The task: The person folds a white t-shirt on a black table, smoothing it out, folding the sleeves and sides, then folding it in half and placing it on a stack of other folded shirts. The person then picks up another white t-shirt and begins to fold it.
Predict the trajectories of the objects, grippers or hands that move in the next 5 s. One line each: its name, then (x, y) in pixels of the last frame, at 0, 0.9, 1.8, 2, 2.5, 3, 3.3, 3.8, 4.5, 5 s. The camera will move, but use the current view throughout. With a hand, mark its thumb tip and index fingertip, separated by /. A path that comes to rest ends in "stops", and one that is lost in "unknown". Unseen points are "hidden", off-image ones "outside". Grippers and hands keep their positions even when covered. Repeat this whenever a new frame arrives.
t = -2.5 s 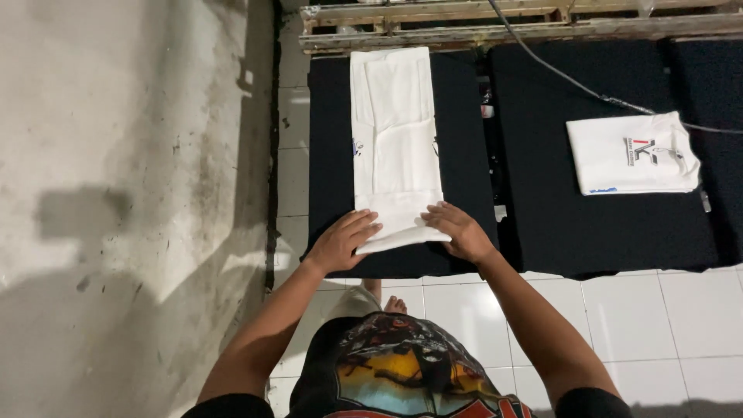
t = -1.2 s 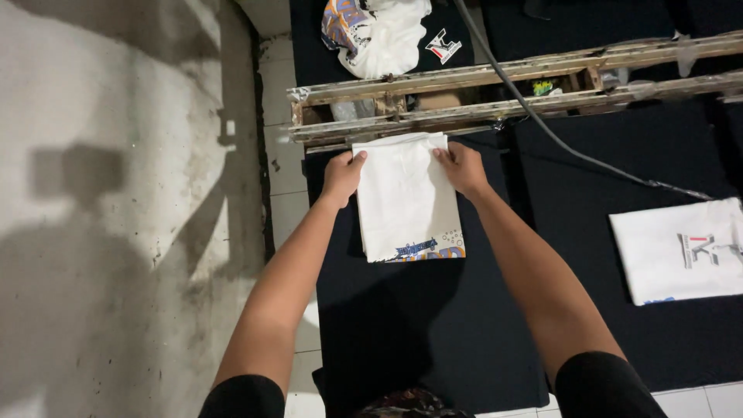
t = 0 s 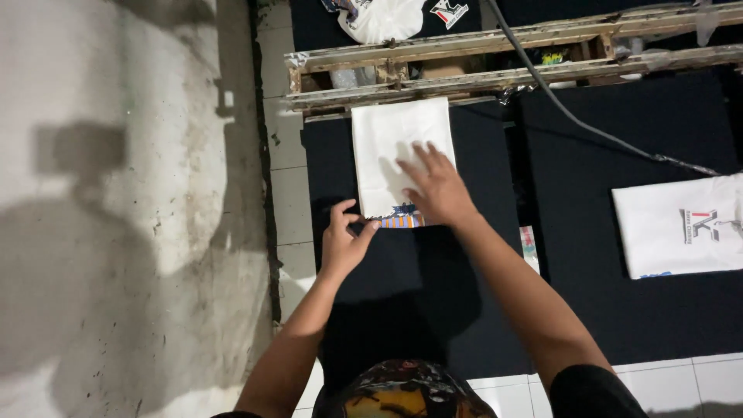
white t-shirt with purple and orange print: (404, 163) (405, 164) (405, 164) (405, 164) (405, 164) (405, 164) (405, 164) (405, 163) (407, 166) (417, 257)
left hand: (375, 226)/(352, 203) (398, 206)/(389, 175) (403, 147)/(384, 109) (408, 168)/(392, 132) (385, 232)/(356, 197) (365, 245)/(376, 229) (383, 241)/(379, 224) (398, 220)/(393, 197) (388, 218)/(392, 195) (408, 320)/(409, 296)
right hand: (404, 189)/(397, 162) (412, 170)/(414, 135) (421, 184)/(436, 146) (440, 195)/(456, 158) (416, 239)/(445, 198) (382, 238)/(383, 227) (437, 230)/(432, 214) (424, 230)/(427, 213) (433, 224)/(430, 206) (452, 326)/(446, 308)

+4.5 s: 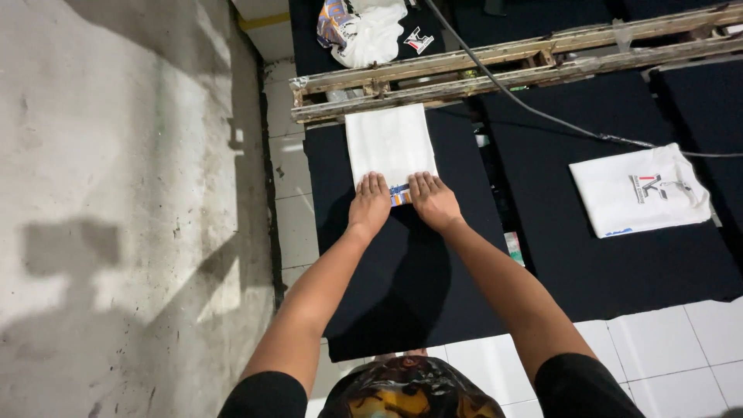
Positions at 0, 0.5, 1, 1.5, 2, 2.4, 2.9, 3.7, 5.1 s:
white t-shirt with purple and orange print: (391, 156) (405, 229) (412, 244) (413, 243) (418, 245) (411, 262) (410, 268) (416, 263) (413, 270)
left hand: (377, 194)/(379, 175) (399, 275)/(398, 254) (391, 305)/(391, 291) (370, 265)/(396, 236) (360, 211)/(389, 215) (381, 208)/(389, 205) (427, 215)/(429, 209) (351, 247)/(348, 230) (371, 254)/(376, 218)
right hand: (415, 193)/(410, 177) (437, 273)/(430, 257) (404, 304)/(397, 279) (407, 300)/(389, 275) (396, 300)/(399, 274) (431, 308)/(428, 311) (454, 285)/(447, 292) (368, 265)/(384, 257) (377, 259)/(386, 235)

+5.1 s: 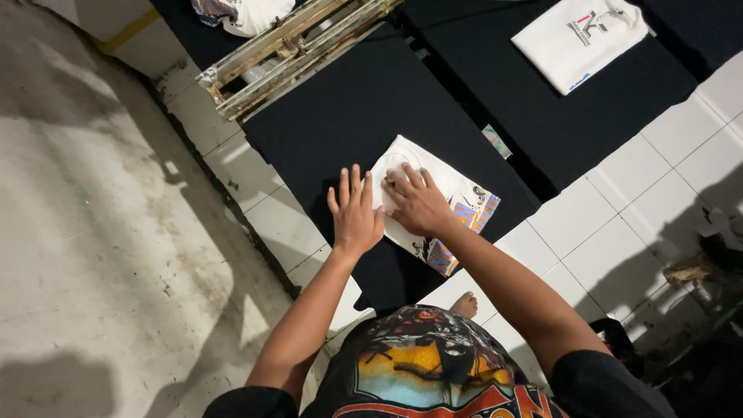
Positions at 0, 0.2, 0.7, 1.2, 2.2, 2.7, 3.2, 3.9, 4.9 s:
white t-shirt with purple and orange print: (432, 204) (432, 204) (421, 204) (420, 206) (428, 209) (456, 222) (720, 384) outside outside
left hand: (381, 210)/(369, 174) (363, 215)/(347, 195) (369, 208)/(355, 199) (400, 180)/(384, 166) (396, 189)/(406, 178) (421, 195)/(427, 173) (702, 334)/(739, 322) outside outside
right hand: (388, 212)/(384, 186) (408, 184)/(406, 160) (416, 171)/(423, 153) (420, 170)/(425, 152) (455, 238)/(471, 210) (478, 252)/(501, 216) outside outside outside

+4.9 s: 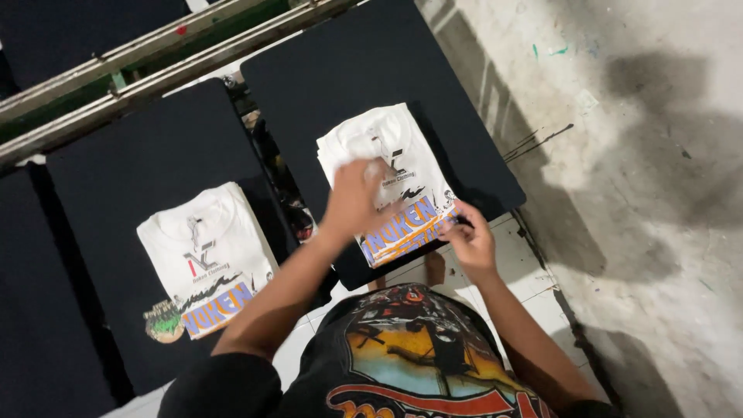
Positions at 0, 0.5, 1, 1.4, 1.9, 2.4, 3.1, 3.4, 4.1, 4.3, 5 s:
left hand: (403, 205)/(391, 171) (382, 252)/(382, 240) (382, 250)/(375, 236) (375, 253)/(381, 243) (366, 245)/(356, 226) (356, 183)/(336, 166) (344, 186)/(323, 157) (357, 213)/(330, 203) (374, 237)/(349, 228) (363, 228)/(345, 225) (371, 180)/(345, 149)
right hand: (447, 226)/(459, 203) (445, 202)/(453, 188) (443, 206)/(440, 174) (448, 213)/(438, 175) (433, 220)/(418, 192) (412, 160)/(400, 133) (413, 158)/(398, 122) (425, 188)/(415, 149) (444, 209)/(424, 178) (445, 223)/(427, 181) (367, 174)/(357, 143)

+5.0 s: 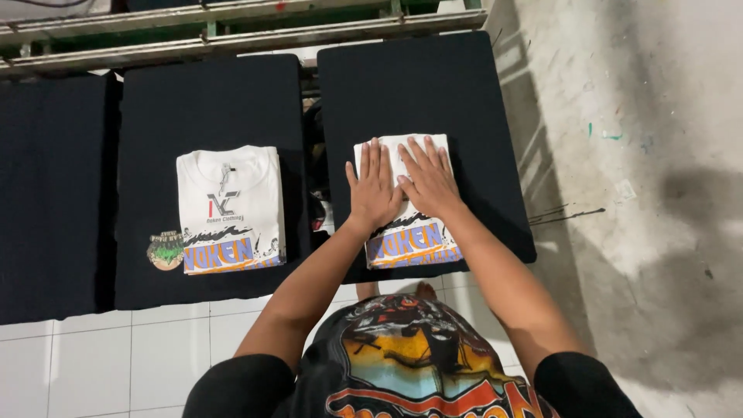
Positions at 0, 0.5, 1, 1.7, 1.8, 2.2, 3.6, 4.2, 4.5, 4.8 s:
left hand: (399, 185)/(386, 149) (408, 175)/(407, 145) (406, 188)/(394, 149) (411, 211)/(389, 170) (414, 217)/(386, 177) (462, 269)/(441, 233) outside outside outside outside
right hand: (398, 178)/(399, 148) (397, 212)/(406, 181) (403, 184)/(406, 147) (417, 250)/(427, 194) (432, 237)/(439, 182) (404, 212)/(383, 174) outside outside outside outside

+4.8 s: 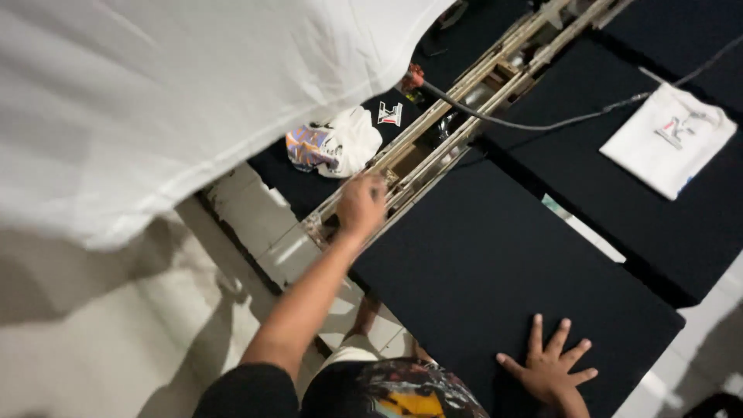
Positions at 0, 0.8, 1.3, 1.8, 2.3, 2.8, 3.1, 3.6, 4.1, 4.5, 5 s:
crumpled white printed t-shirt: (341, 142) (372, 166) (399, 188) (536, 289) (519, 317) (524, 319) (525, 321) (532, 323) (534, 328) (590, 362) (557, 347)
left hand: (380, 187)/(382, 184) (373, 133)/(370, 130) (451, 280)/(432, 270) (446, 280)/(442, 243) (453, 261)/(469, 242) (471, 273)/(481, 264) (482, 280)/(485, 276) (462, 287)/(461, 275) (480, 286)/(493, 288) (550, 287)/(561, 292) (532, 239)/(542, 243)
right hand: (497, 353)/(539, 318) (486, 312)/(544, 303) (469, 314)/(527, 285) (494, 312)/(539, 274) (491, 344)/(516, 304) (526, 375)/(538, 334) (507, 351)/(530, 341) (573, 372)/(581, 386) (513, 383)/(581, 359) (612, 404)/(648, 399) (492, 392)/(514, 383)

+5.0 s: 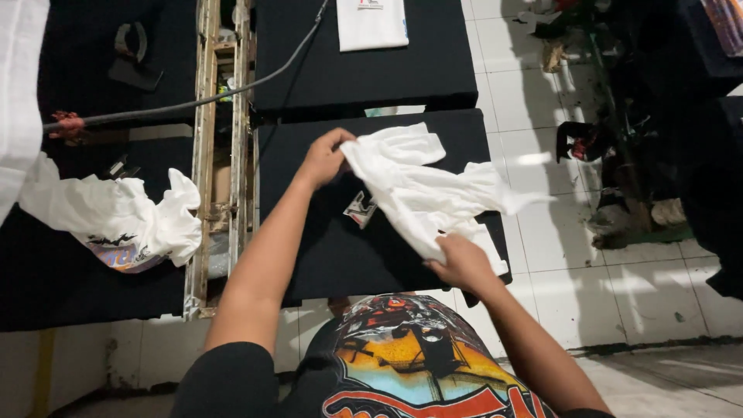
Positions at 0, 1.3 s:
crumpled white printed t-shirt: (427, 195) (397, 204)
left hand: (350, 145)/(358, 141) (173, 215)/(133, 213)
right hand: (428, 265)/(436, 244) (396, 240)/(397, 231)

